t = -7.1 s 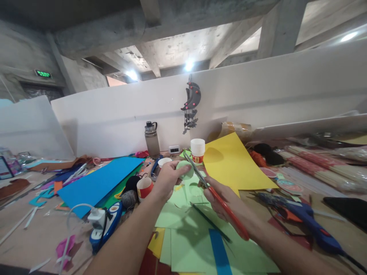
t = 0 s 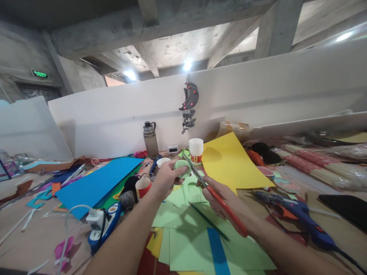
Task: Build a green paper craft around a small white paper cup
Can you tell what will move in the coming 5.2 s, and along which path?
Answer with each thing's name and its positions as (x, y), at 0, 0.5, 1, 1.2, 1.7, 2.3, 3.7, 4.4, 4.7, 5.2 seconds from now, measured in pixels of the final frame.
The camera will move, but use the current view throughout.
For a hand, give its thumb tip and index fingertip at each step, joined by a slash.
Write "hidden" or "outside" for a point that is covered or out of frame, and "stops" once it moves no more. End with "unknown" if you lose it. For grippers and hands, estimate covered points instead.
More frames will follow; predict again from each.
orange-handled scissors: hidden hidden (225, 185) (228, 183) (226, 193) (218, 188) stops
green paper circle: (182, 168) (181, 169) (188, 175) (186, 177) (184, 183) (181, 172) (186, 176) (173, 167) (174, 168) (175, 170)
green paper scraps: (187, 194) (187, 194) (187, 194) (187, 194) (187, 194) (198, 191) (211, 158) hidden hidden hidden
light green paper sheet: (183, 216) (183, 216) (183, 216) (183, 216) (183, 216) (183, 216) (183, 216) (183, 216) (183, 216) (187, 205)
left hand: (191, 166)/(189, 167) (191, 167)/(189, 166) (192, 171)/(192, 175) (192, 177)/(189, 177) (188, 183)/(186, 185) (182, 167)/(180, 171) (189, 170)/(186, 171) (174, 161)/(171, 162) (176, 161)/(173, 162) (178, 164)/(174, 165)

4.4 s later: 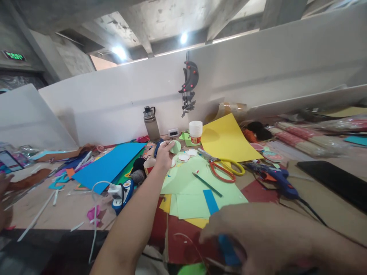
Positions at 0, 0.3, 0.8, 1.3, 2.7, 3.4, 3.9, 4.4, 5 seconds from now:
green paper circle: (175, 147) (177, 148) (177, 150) (186, 169) (168, 146) (176, 148) (190, 157) (183, 166) (184, 167)
small white cut-down paper cup: (183, 157) (183, 157) (183, 157) (183, 157) (183, 157) (182, 169) stops
left hand: (176, 142)/(173, 143) (178, 142)/(175, 144) (179, 144)/(176, 146) (193, 165)/(189, 165) (168, 141)/(167, 143) (177, 142)/(176, 145) (189, 151)/(187, 155) (182, 161)/(179, 165) (179, 168)/(181, 170)

